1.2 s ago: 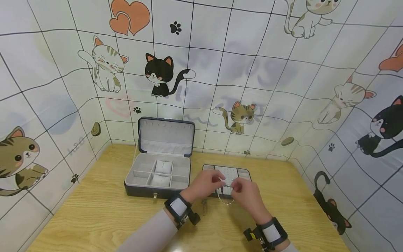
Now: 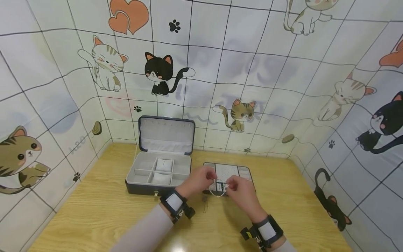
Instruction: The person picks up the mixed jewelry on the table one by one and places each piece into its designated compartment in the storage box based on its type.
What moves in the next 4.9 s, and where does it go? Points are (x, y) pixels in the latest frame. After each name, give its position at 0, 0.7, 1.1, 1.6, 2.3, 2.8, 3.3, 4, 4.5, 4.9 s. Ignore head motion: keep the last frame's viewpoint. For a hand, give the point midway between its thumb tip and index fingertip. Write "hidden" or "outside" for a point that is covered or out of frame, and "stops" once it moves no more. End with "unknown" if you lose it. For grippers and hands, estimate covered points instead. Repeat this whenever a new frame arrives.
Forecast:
silver bangle bracelet: (217, 188) (196, 172) (187, 168) (181, 164) (182, 168) stops
left hand: (217, 180) (193, 165) (187, 161) (179, 158) (180, 161) (179, 163) (181, 160) (190, 160) (195, 165) (205, 172)
right hand: (230, 187) (212, 200) (211, 206) (208, 211) (207, 213) (207, 212) (208, 212) (211, 208) (213, 211) (217, 196)

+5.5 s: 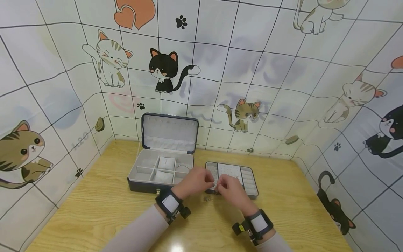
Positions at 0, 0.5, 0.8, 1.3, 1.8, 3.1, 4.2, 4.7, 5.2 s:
thin chain necklace: (210, 195) (210, 192) (210, 192) (209, 191) (211, 183) (208, 180) (211, 178) (211, 172) (205, 153)
left hand: (216, 184) (214, 182) (212, 180) (209, 178) (189, 161) (179, 146) (177, 148) (177, 153) (176, 154)
right hand: (221, 187) (221, 179) (221, 178) (219, 178) (217, 165) (212, 163) (215, 162) (215, 153) (209, 133)

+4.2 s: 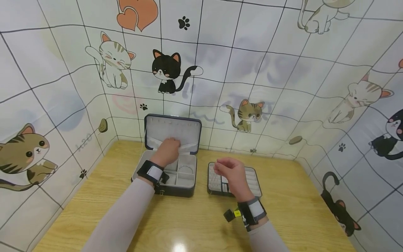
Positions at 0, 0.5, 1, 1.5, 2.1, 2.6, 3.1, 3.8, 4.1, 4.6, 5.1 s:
thin chain necklace: (214, 179) (214, 173) (208, 155) (200, 142) (194, 136) (190, 135) (186, 136) (185, 138) (184, 138) (188, 138) (188, 134)
right hand: (219, 163) (218, 155) (212, 134) (203, 124) (197, 118) (195, 115) (190, 119) (188, 124) (189, 125) (194, 128) (201, 135)

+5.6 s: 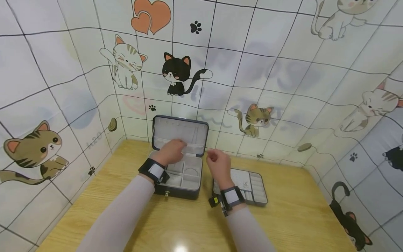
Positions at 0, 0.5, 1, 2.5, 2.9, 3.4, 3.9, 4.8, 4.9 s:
left hand: (186, 150) (189, 149) (210, 159) (226, 182) (224, 182) (225, 188) (224, 189) (222, 181) (222, 180)
right hand: (210, 154) (211, 164) (228, 163) (269, 182) (266, 185) (267, 192) (266, 192) (272, 190) (272, 190)

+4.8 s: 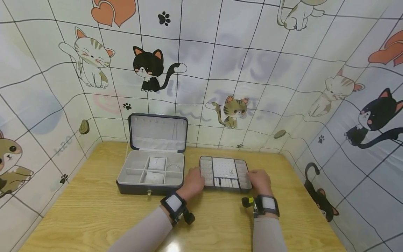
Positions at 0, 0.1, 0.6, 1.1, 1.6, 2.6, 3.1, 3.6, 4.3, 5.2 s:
gray jewelry organizer tray: (225, 174) (226, 173) (224, 169) (223, 166) (221, 165) (211, 164) (205, 165) (200, 165) (194, 165) (186, 165)
left hand: (204, 174) (204, 173) (201, 169) (200, 166) (197, 165) (187, 167) (181, 167) (175, 165) (167, 166) (159, 165)
right hand: (252, 178) (252, 178) (252, 172) (251, 169) (249, 167) (239, 165) (233, 165) (228, 165) (222, 164) (215, 163)

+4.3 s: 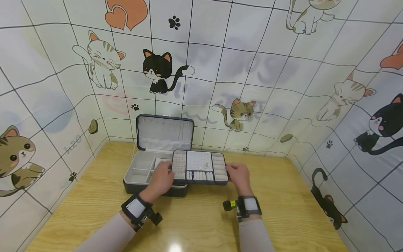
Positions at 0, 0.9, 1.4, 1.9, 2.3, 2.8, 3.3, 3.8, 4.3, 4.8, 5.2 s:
gray jewelry organizer tray: (200, 167) (192, 166) (187, 166) (183, 166) (181, 165) (177, 165) (171, 164) (167, 164) (164, 164) (163, 165) (160, 165)
left hand: (173, 167) (166, 166) (161, 165) (156, 165) (154, 164) (149, 163) (143, 162) (140, 161) (136, 162) (135, 163) (133, 163)
right hand: (228, 166) (221, 165) (216, 165) (212, 167) (210, 166) (206, 164) (201, 163) (197, 164) (194, 165) stops

